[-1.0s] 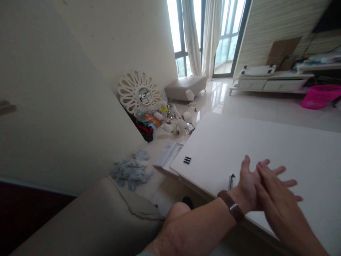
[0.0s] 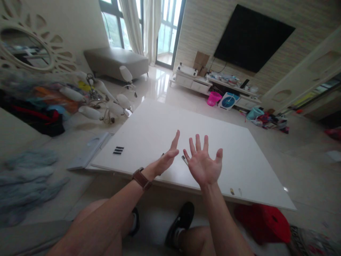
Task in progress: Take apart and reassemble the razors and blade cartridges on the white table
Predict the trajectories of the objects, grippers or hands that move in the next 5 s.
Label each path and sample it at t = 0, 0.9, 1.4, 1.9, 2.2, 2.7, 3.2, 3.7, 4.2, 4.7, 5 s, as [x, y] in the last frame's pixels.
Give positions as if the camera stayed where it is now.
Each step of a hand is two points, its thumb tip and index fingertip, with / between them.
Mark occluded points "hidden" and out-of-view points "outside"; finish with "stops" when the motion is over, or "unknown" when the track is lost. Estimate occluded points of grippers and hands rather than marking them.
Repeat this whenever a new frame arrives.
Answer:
left hand: [180, 149]/[180, 130] [186, 164]/[187, 130] stops
right hand: [221, 147]/[208, 135] [212, 149]/[198, 135] [212, 149]/[196, 136] [211, 150]/[195, 136] [212, 150]/[195, 136] [211, 150]/[195, 137] stops

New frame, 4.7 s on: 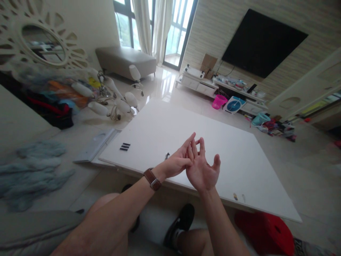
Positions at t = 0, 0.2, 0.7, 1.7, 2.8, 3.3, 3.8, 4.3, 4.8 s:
black razor blade cartridge: [124, 150] [124, 150] [124, 150] [124, 150] hidden [180, 149] hidden hidden hidden
black razor blade cartridge: [125, 146] [125, 146] [125, 146] [125, 146] hidden [180, 148] hidden hidden hidden
black razor blade cartridge: [126, 144] [126, 144] [126, 144] [126, 144] hidden [180, 147] hidden hidden hidden
left hand: [193, 167]/[196, 133] [193, 167]/[197, 133] [195, 165]/[196, 134] [200, 155]/[202, 138] [168, 133]/[171, 128] [182, 141]/[187, 143] [182, 145]/[187, 146] [183, 147]/[188, 151] [183, 147]/[187, 150]
right hand: [219, 152]/[204, 138] [218, 152]/[203, 139] [216, 152]/[202, 139] [163, 160]/[164, 157] [176, 142]/[179, 140] [178, 151]/[180, 146] [179, 150]/[180, 150] [179, 150]/[180, 152] [178, 151]/[179, 153]

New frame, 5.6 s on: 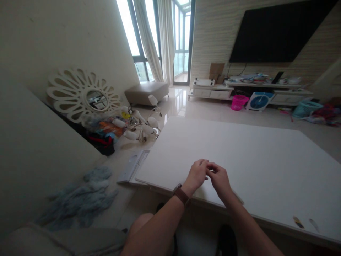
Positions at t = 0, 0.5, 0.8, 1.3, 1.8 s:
black razor blade cartridge: hidden hidden [195, 160] [171, 161] [153, 162]
left hand: [209, 161]/[213, 164] [210, 161]/[213, 162] [198, 154]/[198, 153] unknown
right hand: [202, 167]/[203, 168] [205, 165]/[207, 168] [209, 161]/[211, 165] [213, 157]/[214, 160] [219, 160]/[218, 157]

